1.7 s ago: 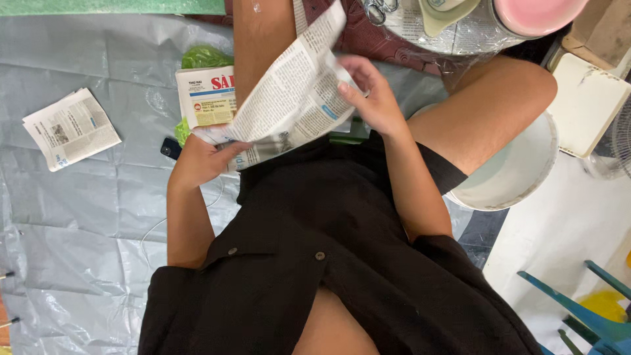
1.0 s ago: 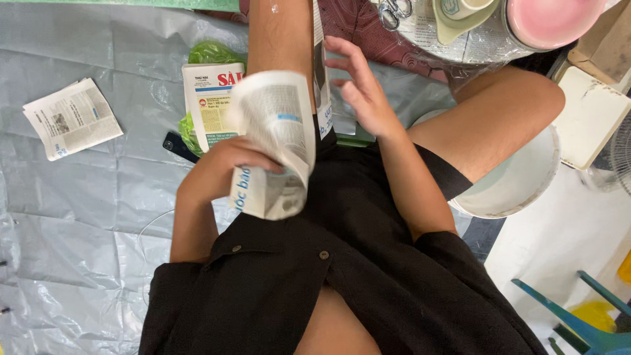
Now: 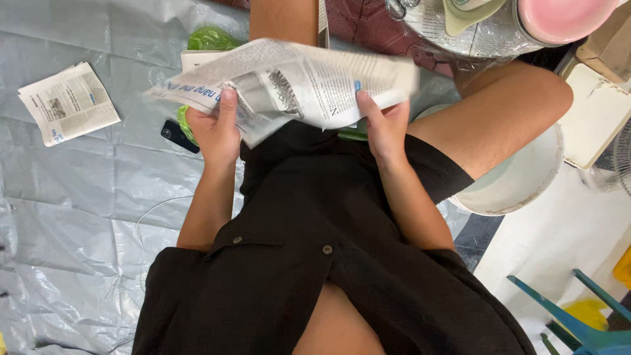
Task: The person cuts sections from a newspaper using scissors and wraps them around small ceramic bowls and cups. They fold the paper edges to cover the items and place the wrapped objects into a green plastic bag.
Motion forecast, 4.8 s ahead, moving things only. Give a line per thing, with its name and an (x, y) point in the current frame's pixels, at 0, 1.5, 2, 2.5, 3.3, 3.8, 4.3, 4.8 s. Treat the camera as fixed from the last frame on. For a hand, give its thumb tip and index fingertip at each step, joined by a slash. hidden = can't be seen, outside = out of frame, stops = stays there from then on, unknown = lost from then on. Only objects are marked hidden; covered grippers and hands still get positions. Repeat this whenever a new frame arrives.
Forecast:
newspaper sheet with blue headline: (291, 87) (269, 77) (302, 84) (303, 54) (269, 134) (236, 117) (264, 116) (295, 97)
small white ceramic bowl: hidden hidden hidden outside (264, 94) (291, 142) (281, 105) (278, 107)
smaller cut newspaper piece: (322, 25) (322, 25) (322, 25) (322, 25) (322, 25) (198, 39) (156, 51) (121, 66)
left hand: (230, 91)/(231, 84) (254, 72)/(256, 67) (256, 75)/(255, 68) (238, 81)/(232, 63) (221, 123)/(215, 108) (203, 105)/(210, 104) (222, 113)/(224, 111) (239, 132)/(257, 111)

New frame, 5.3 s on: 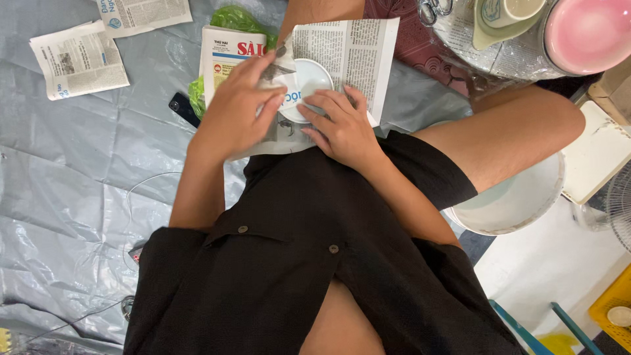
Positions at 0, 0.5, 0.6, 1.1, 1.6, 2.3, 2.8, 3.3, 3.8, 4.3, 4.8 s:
newspaper sheet with blue headline: (330, 82) (323, 86) (327, 87) (297, 104) (294, 114) (314, 112) (316, 114) (306, 116) (304, 109) (297, 78) (290, 70)
left hand: (279, 102)/(285, 91) (291, 79)/(276, 68) (292, 80)/(278, 70) (293, 86)/(287, 67) (308, 86)/(316, 60) (311, 78)/(311, 67) (314, 80)/(315, 71) (311, 80)/(316, 69) (312, 87)/(310, 59) (287, 45)/(281, 29) (289, 64)/(286, 43)
right hand: (305, 132)/(301, 109) (348, 84)/(374, 56) (373, 65)/(405, 33) (306, 122)/(294, 105) (317, 125)/(297, 108) (361, 142)/(367, 83) (359, 132)/(356, 98) (316, 110)/(317, 92) (311, 97)/(339, 32) (286, 127)/(269, 124) (288, 75)/(298, 62)

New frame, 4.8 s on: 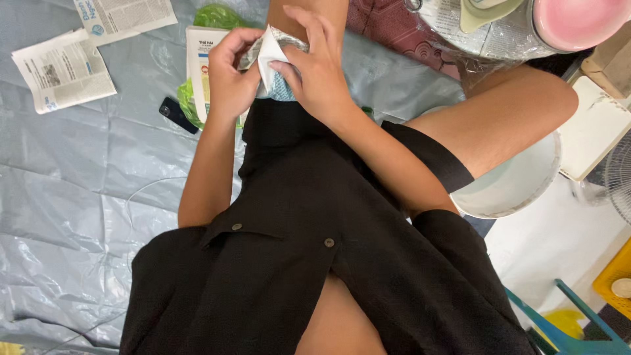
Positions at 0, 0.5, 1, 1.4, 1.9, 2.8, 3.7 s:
newspaper sheet with blue headline: (274, 64) (278, 65) (286, 58) (282, 51) (289, 59) (286, 63) (309, 52)
left hand: (273, 57)/(268, 36) (272, 64)/(265, 26) (271, 60)/(274, 32) (272, 46)/(271, 26) (274, 53)/(257, 12) (261, 67)/(261, 33) (277, 46)/(281, 13)
right hand: (273, 69)/(282, 55) (292, 73)/(291, 55) (307, 92)/(295, 86) (293, 89)/(287, 58) (291, 82)/(316, 36) (295, 72)/(303, 29) (317, 69)/(328, 17)

